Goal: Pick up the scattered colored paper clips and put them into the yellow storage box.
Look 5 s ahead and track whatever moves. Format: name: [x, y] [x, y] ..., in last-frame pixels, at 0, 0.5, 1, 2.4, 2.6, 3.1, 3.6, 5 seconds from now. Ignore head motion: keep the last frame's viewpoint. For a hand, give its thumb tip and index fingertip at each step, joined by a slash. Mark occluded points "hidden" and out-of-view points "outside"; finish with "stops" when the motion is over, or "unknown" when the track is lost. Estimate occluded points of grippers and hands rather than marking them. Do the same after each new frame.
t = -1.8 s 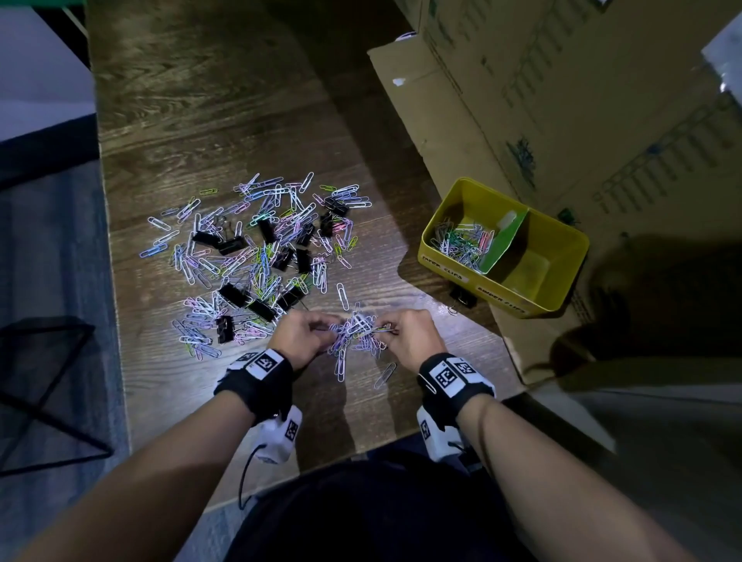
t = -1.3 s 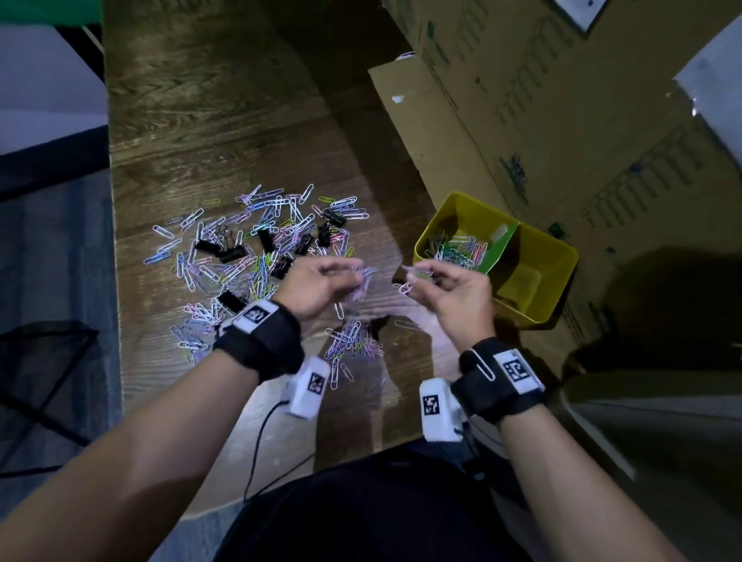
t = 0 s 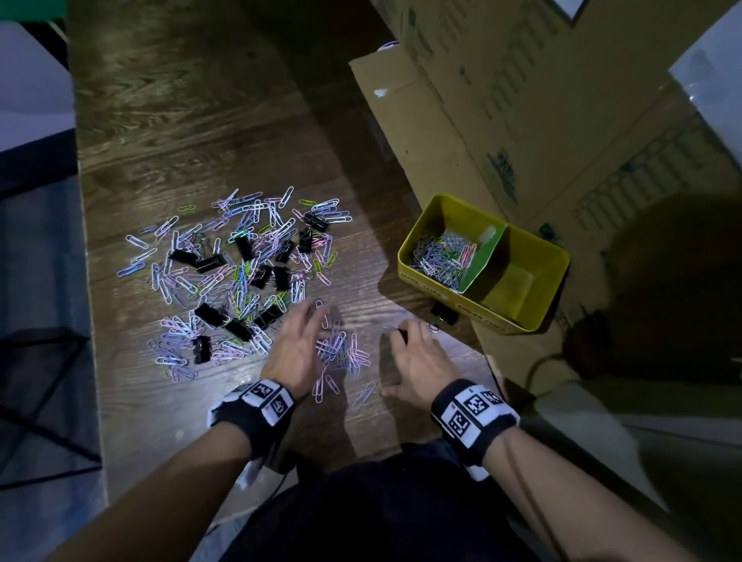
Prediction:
yellow storage box: [483, 263] [483, 263] [483, 263] [483, 263] [483, 263] [462, 257] [444, 245] [444, 245]
bunch of colored paper clips: [339, 357] [337, 363] [342, 358] [406, 249] [454, 220] [425, 233] hidden hidden
small bunch of paper clips: hidden hidden hidden hidden hidden [356, 348] [356, 348] [339, 360]
left hand: [300, 358]/[323, 307] [301, 390]/[316, 346] [338, 387]/[332, 327] [394, 276]/[394, 265] [444, 244]/[441, 234] [414, 278]/[421, 279] [333, 324]/[342, 304] [330, 366]/[344, 337]
right hand: [387, 388]/[390, 333] [364, 408]/[355, 336] [354, 381]/[337, 319] [421, 273]/[431, 256] [455, 236]/[466, 228] [428, 239]/[431, 231] [357, 295]/[356, 282] [339, 378]/[348, 332]

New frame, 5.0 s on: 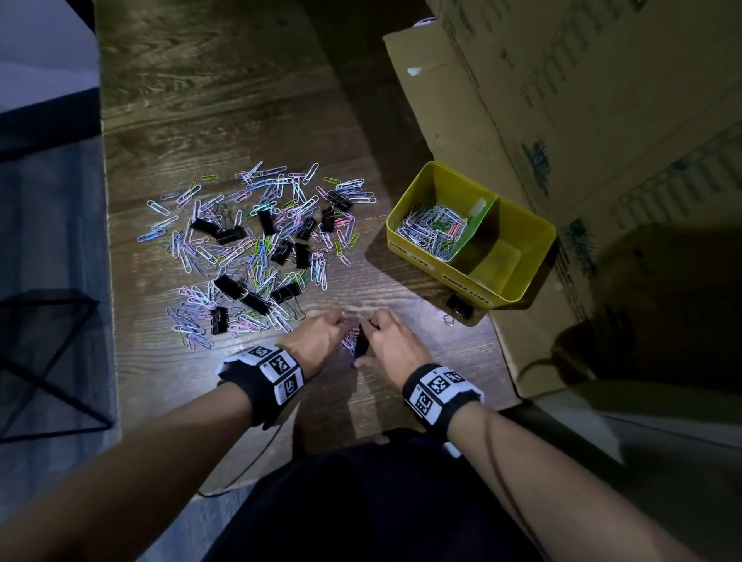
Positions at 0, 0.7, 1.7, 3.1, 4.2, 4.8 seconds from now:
small bunch of paper clips: [348, 341] [353, 343] [349, 345] [316, 341] [345, 351] [352, 289]
small bunch of paper clips: [355, 342] [360, 345] [360, 343] [394, 333] [368, 347] [406, 260]
left hand: [346, 347]/[361, 319] [354, 348]/[353, 335] [352, 344]/[353, 337] [321, 329]/[325, 327] [345, 347]/[344, 336] [354, 285]/[351, 293]
right hand: [355, 359]/[365, 314] [367, 344]/[363, 332] [360, 347]/[363, 339] [390, 329]/[386, 325] [380, 351]/[379, 352] [399, 268]/[403, 286]

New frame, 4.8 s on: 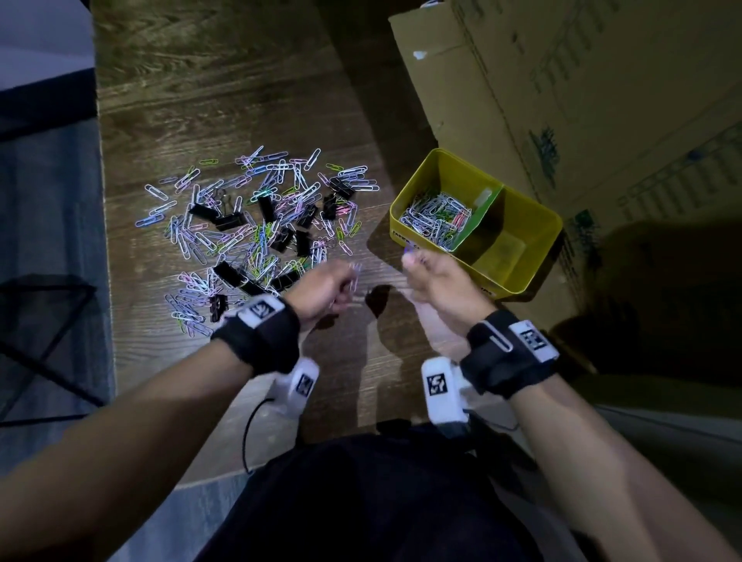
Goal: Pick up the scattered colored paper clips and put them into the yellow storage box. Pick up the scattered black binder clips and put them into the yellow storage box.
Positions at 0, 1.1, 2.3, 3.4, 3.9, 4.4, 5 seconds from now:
bunch of colored paper clips: hidden hidden hidden [333, 205] [342, 207] [313, 219] [322, 231]
black binder clip: [342, 188] [342, 188] [335, 194] [285, 260] hidden hidden hidden
black binder clip: [307, 216] [307, 216] [286, 222] hidden hidden hidden hidden
black binder clip: [329, 206] [329, 206] [334, 203] [279, 271] hidden hidden hidden
left hand: [355, 274]/[353, 282] [271, 199]/[272, 191] [286, 237]/[290, 217] [302, 171]/[310, 139] [331, 232]/[339, 196] [275, 240]/[278, 207] [330, 259]/[345, 227]
right hand: [402, 258]/[406, 276] [356, 186]/[349, 169] [332, 206]/[335, 181] [291, 271]/[278, 252] [354, 219]/[349, 179] [325, 219]/[334, 188] [339, 208]/[335, 173]

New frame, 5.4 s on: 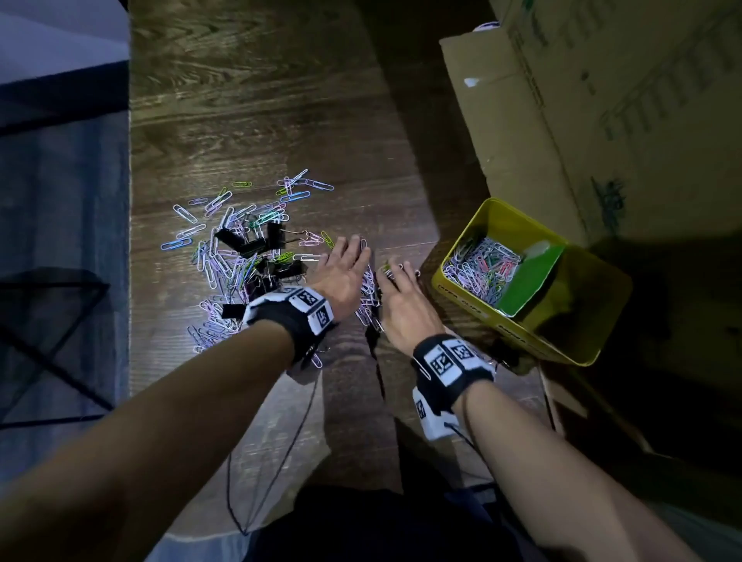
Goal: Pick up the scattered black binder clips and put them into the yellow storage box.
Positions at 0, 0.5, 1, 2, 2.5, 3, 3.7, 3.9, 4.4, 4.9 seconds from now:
bunch of colored paper clips: [369, 297] [385, 314] [386, 315] [393, 322] [488, 237] [474, 260] hidden hidden hidden hidden
left hand: [353, 284]/[366, 245] [368, 319]/[372, 278] [387, 325]/[375, 287] [378, 320]/[361, 320] [477, 226]/[481, 218] [456, 230]/[475, 229] [371, 364]/[386, 324] [350, 370]/[354, 337] [374, 346]/[393, 316] [380, 339]/[382, 330]
right hand: [389, 305]/[380, 266] [387, 351]/[401, 296] [383, 353]/[411, 289] [409, 342]/[421, 291] [484, 277]/[525, 229] [483, 257]/[503, 218] [394, 363]/[397, 288] [387, 372]/[395, 297] [401, 350]/[394, 327] [412, 351]/[406, 322]

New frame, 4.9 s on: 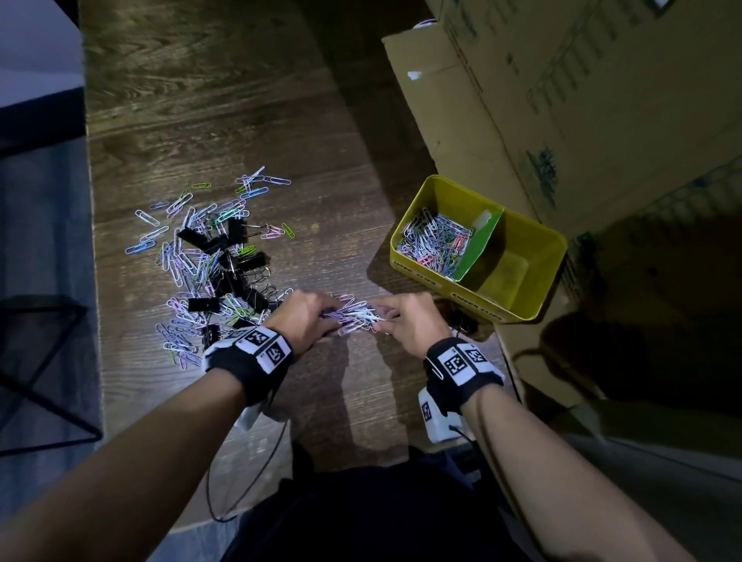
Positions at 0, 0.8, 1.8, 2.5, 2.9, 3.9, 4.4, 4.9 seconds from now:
bunch of colored paper clips: [354, 314] [407, 228] hidden hidden hidden hidden hidden hidden
small bunch of paper clips: hidden [320, 307] hidden [346, 314] [344, 325] hidden hidden [344, 321]
small bunch of paper clips: hidden [361, 320] [361, 320] [361, 324] [353, 325] [360, 323] [363, 322] [381, 318]
left hand: [343, 318]/[345, 310] [373, 246]/[374, 234] [338, 306]/[345, 272] [337, 325]/[340, 279] [336, 332]/[347, 300] [332, 332]/[344, 318] [329, 332]/[338, 323] [339, 327]/[336, 321]
right hand: [375, 328]/[368, 301] [416, 251]/[428, 220] [375, 272]/[359, 264] [356, 340]/[364, 285] [353, 334]/[359, 308] [368, 330]/[356, 317] [372, 321]/[368, 315] [381, 324]/[374, 322]

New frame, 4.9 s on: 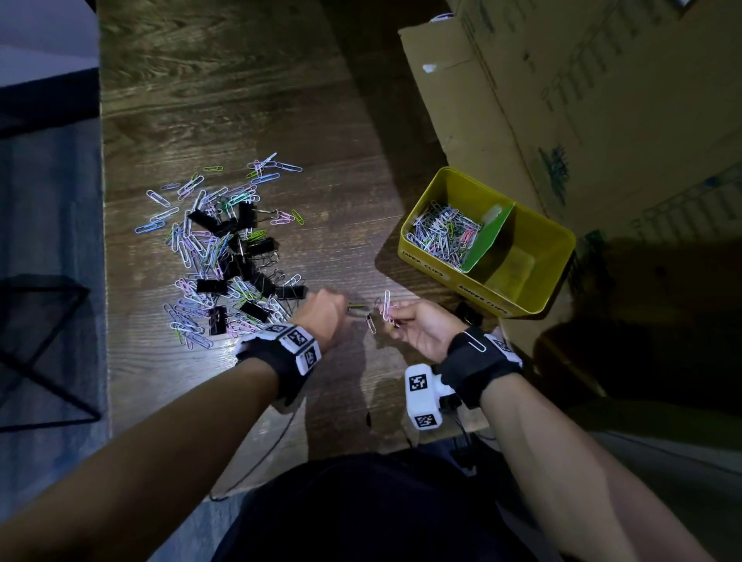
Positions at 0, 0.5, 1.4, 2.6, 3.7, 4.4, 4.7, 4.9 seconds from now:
small bunch of paper clips: [350, 309] [316, 305] [336, 323] hidden [448, 211] hidden hidden hidden
small bunch of paper clips: [387, 307] [404, 304] [362, 326] [356, 295] [460, 215] hidden hidden hidden
black binder clip: [211, 286] [211, 286] [211, 286] [211, 286] [211, 286] [211, 286] [214, 290] [222, 297]
left hand: [345, 315]/[342, 309] [314, 302]/[324, 305] [334, 327]/[331, 334] [347, 322]/[342, 325] [459, 194]/[453, 203] [233, 329]/[212, 268] [246, 333]/[238, 290] [241, 321]/[242, 308]
right hand: [387, 313]/[380, 310] [407, 312]/[398, 308] [363, 325]/[371, 325] [350, 296]/[359, 295] [458, 210]/[457, 205] [266, 331]/[245, 286] [258, 326]/[257, 295] [261, 325]/[260, 302]

